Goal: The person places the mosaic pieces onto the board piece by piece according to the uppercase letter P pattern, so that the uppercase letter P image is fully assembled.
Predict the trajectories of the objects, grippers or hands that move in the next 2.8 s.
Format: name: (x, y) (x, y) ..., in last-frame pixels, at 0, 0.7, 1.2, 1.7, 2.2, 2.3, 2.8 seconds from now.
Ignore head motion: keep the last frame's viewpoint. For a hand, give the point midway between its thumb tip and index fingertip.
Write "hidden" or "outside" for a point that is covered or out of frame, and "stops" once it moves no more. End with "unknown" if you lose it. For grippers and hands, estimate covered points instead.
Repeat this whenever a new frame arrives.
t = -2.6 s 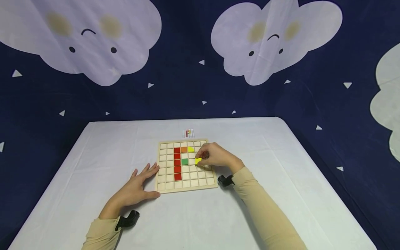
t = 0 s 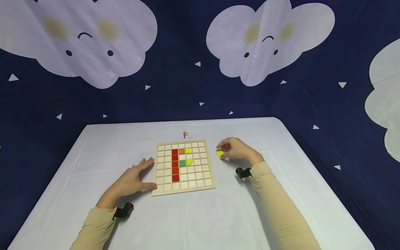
yellow square mosaic piece: (220, 153) (220, 154) (217, 152) (209, 149) (197, 153) (195, 153) hidden
right hand: (219, 154) (222, 154) (220, 153) (212, 150) (200, 154) (198, 155) unknown

